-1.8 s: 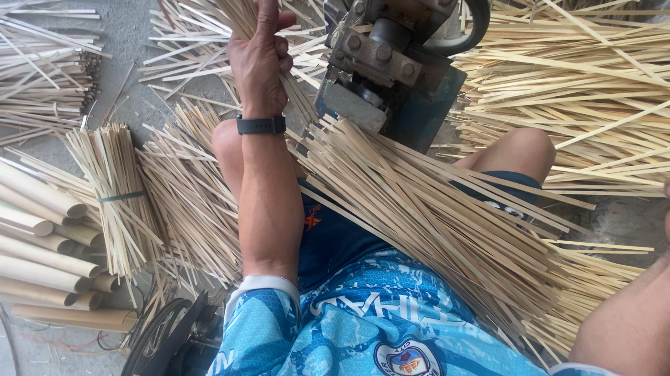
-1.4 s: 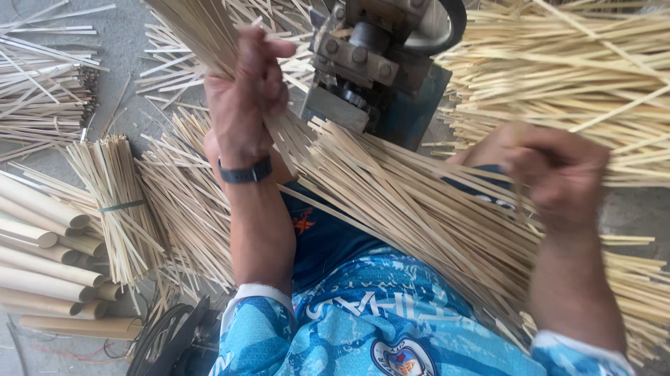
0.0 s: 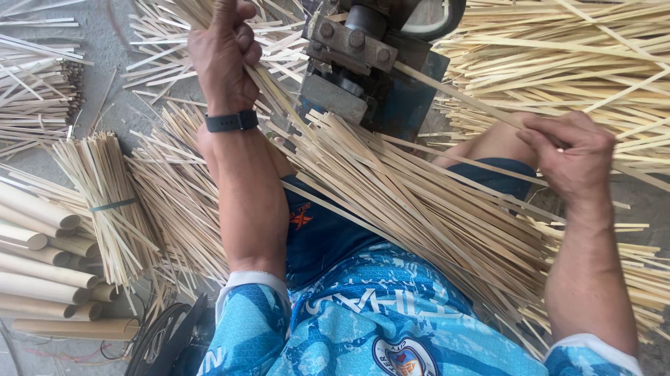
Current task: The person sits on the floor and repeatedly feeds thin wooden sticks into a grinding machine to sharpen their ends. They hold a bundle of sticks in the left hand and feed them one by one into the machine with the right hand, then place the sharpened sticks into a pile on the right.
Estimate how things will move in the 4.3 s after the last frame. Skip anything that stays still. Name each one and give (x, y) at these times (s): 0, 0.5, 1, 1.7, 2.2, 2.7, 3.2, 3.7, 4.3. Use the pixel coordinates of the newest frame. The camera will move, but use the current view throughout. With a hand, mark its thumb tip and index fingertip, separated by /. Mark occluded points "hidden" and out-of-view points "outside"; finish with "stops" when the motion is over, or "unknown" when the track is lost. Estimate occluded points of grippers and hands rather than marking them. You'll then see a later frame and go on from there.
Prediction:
handful bundle of thin wooden sticks: (232, 47) (240, 41) (219, 32) (266, 40) (258, 28) (263, 36) (273, 40) (274, 46) (275, 30)
thin wooden stick: (523, 125) (397, 75) hidden hidden hidden hidden hidden hidden hidden
thin wooden stick: hidden hidden hidden hidden (562, 129) (492, 101) hidden hidden hidden
thin wooden stick: hidden hidden hidden hidden hidden hidden (497, 168) (523, 160) (452, 85)
left hand: outside/(249, 3) outside outside outside outside outside (283, 2)/(274, 11) outside/(270, 7) outside
right hand: (524, 132)/(529, 125) (468, 142)/(474, 131) (528, 119)/(530, 115) (456, 176)/(454, 169) (568, 128)/(569, 131) (518, 120)/(526, 114) (485, 166)/(484, 160) (517, 161)/(517, 158) (510, 120)/(516, 108)

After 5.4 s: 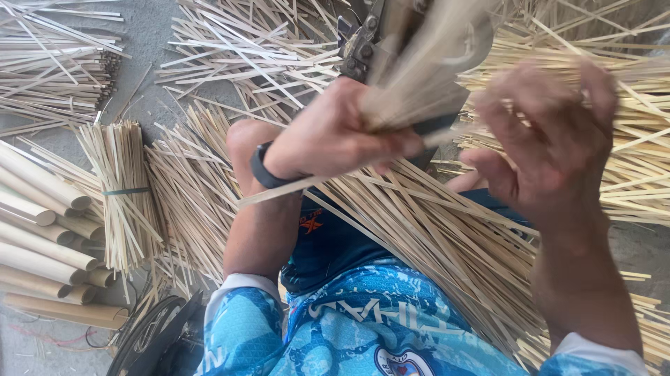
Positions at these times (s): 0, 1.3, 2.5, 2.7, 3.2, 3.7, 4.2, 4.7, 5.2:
handful bundle of thin wooden sticks: (396, 94) (278, 57) (287, 51) (298, 54) (296, 51) (291, 56) (299, 50) (282, 39) (287, 48)
thin wooden stick: hidden hidden (518, 154) (476, 130) hidden hidden hidden hidden hidden
thin wooden stick: hidden hidden hidden hidden (502, 189) (562, 173) (452, 111) (309, 19) hidden
thin wooden stick: hidden hidden hidden hidden hidden hidden hidden (527, 187) (476, 125)
left hand: (395, 132)/(403, 127) (283, 11)/(289, 28) (311, 13)/(303, 19) (322, 17)/(317, 19) (307, 6)/(310, 20) (309, 13)/(306, 21) (324, 12)/(319, 21) outside/(288, 7) (302, 7)/(297, 17)
right hand: (472, 157)/(495, 105) (464, 202)/(464, 193) (520, 151)/(520, 153) (503, 146)/(503, 152) (491, 192)/(493, 185) (559, 183)/(566, 178) (499, 144)/(504, 136) (519, 187)/(520, 180) (502, 154)/(511, 142)

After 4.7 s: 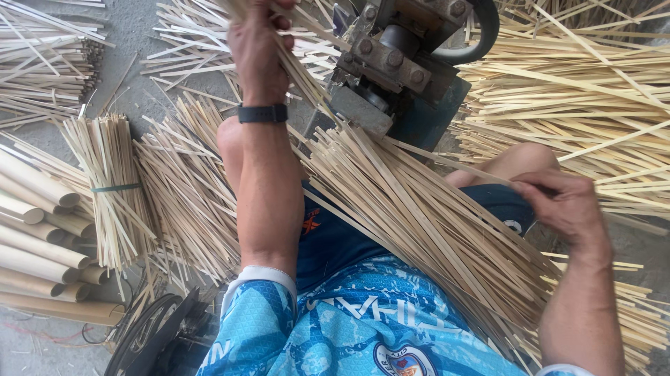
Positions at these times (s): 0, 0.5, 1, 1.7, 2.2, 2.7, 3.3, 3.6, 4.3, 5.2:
handful bundle of thin wooden sticks: (270, 37) (275, 46) (283, 45) (279, 51) (280, 46) (259, 52) (488, 112) (309, 32) (294, 47) (396, 76)
thin wooden stick: (523, 188) (472, 124) hidden hidden hidden hidden hidden hidden hidden hidden
thin wooden stick: hidden hidden hidden (513, 148) (311, 25) (323, 64) (496, 164) (574, 139) (427, 99) (433, 126)
left hand: outside/(276, 2) (290, 3)/(286, 12) outside/(300, 10) (304, 9)/(297, 16) (287, 1)/(291, 10) (306, 13)/(307, 4) (502, 180)/(475, 147) (341, 0)/(361, 16) (308, 5)/(319, 18) (401, 128)/(407, 116)
right hand: (515, 188)/(517, 181) (499, 154)/(507, 142) (462, 191)/(465, 186) (502, 142)/(503, 144) (473, 152)/(479, 151) (486, 150)/(503, 126) (504, 161)/(510, 155) (566, 147)/(564, 140) (461, 118)/(463, 116) (450, 153)/(467, 112)

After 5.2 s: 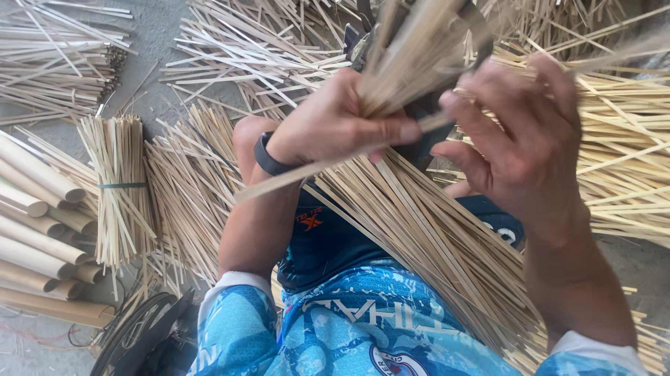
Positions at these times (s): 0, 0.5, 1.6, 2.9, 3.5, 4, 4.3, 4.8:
handful bundle of thin wooden sticks: (396, 75) (253, 50) (283, 57) (283, 56) (282, 58) (289, 60) (305, 51) (306, 53)
thin wooden stick: (429, 123) (537, 165) hidden hidden hidden hidden hidden hidden
thin wooden stick: hidden hidden hidden hidden (492, 196) (522, 168) (489, 141) hidden
left hand: (399, 123)/(405, 114) outside/(269, 17) (296, 12)/(299, 31) (302, 21)/(301, 33) (276, 11)/(289, 30) (301, 19)/(302, 36) (330, 13)/(328, 16) (310, 11)/(317, 27)
right hand: (445, 150)/(461, 111) (521, 159)/(529, 158) (510, 145)/(516, 151) (462, 133)/(466, 125) (496, 201)/(494, 194) (521, 170)/(528, 167) (493, 163)/(494, 162) (493, 201)/(493, 195)

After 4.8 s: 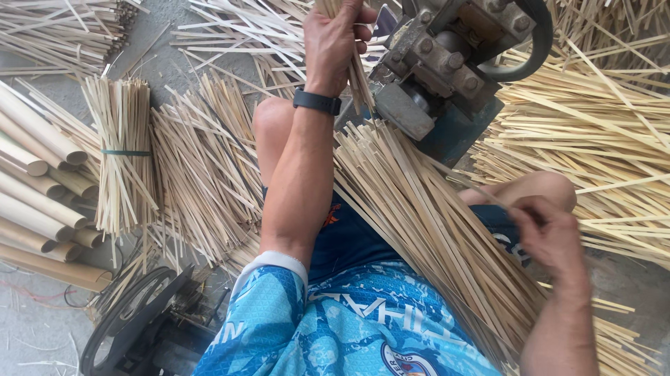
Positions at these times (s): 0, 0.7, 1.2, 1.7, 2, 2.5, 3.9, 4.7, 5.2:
handful bundle of thin wooden sticks: (343, 40) (335, 43) (337, 46) (333, 52) (335, 46) (330, 50) (318, 44) (316, 54) (324, 54)
thin wooden stick: (508, 207) (549, 192) hidden hidden hidden hidden hidden hidden hidden
thin wooden stick: hidden hidden hidden (566, 208) (556, 186) (464, 117) hidden hidden hidden
thin wooden stick: hidden hidden hidden hidden hidden hidden hidden (540, 214) (531, 178)
left hand: outside/(359, 12) outside/(351, 11) (355, 0)/(349, 17) (351, 9)/(346, 27) (355, 7)/(349, 24) (355, 21)/(351, 26) (346, 7)/(335, 5) (295, 13)/(297, 14) (341, 12)/(332, 25)
right hand: (514, 214)/(515, 207) (566, 196)/(567, 198) (480, 223)/(480, 213) (570, 211)/(570, 213) (541, 170)/(545, 176) (501, 188)/(503, 181) (514, 156)/(514, 152) (545, 218)/(548, 215) (525, 169)/(524, 169)

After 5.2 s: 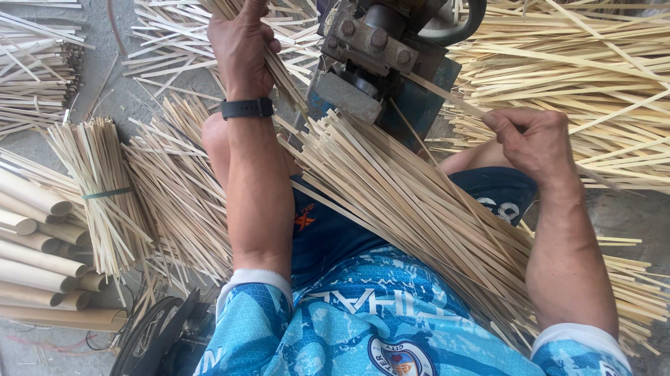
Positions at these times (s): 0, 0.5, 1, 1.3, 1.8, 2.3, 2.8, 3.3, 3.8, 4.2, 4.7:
handful bundle of thin wooden sticks: (253, 40) (269, 37) (257, 34) (263, 37) (261, 36) (237, 37) (254, 39) (235, 35) (247, 41) (255, 34) (251, 40)
thin wooden stick: hidden hidden (529, 128) (451, 92) (286, 6) hidden hidden hidden hidden hidden hidden
thin wooden stick: hidden hidden hidden hidden hidden (533, 137) (433, 85) hidden hidden hidden hidden
thin wooden stick: hidden hidden hidden hidden hidden hidden hidden (513, 157) (501, 122) hidden hidden
thin wooden stick: hidden hidden hidden hidden hidden hidden hidden hidden hidden (450, 172) (530, 136)
left hand: outside/(254, 7) outside/(281, 2) outside/(265, 7) outside/(282, 1) outside outside outside outside outside/(248, 4) outside/(264, 2) outside/(263, 9)
right hand: (489, 116)/(489, 116) (448, 178)/(450, 172) (504, 117)/(502, 110) (469, 106)/(473, 96) (456, 177)/(458, 171) (546, 147)/(549, 142) (490, 123)/(499, 111) (507, 160)/(507, 152) (477, 118)/(479, 108) (443, 178)/(447, 163) (513, 132)/(523, 128)

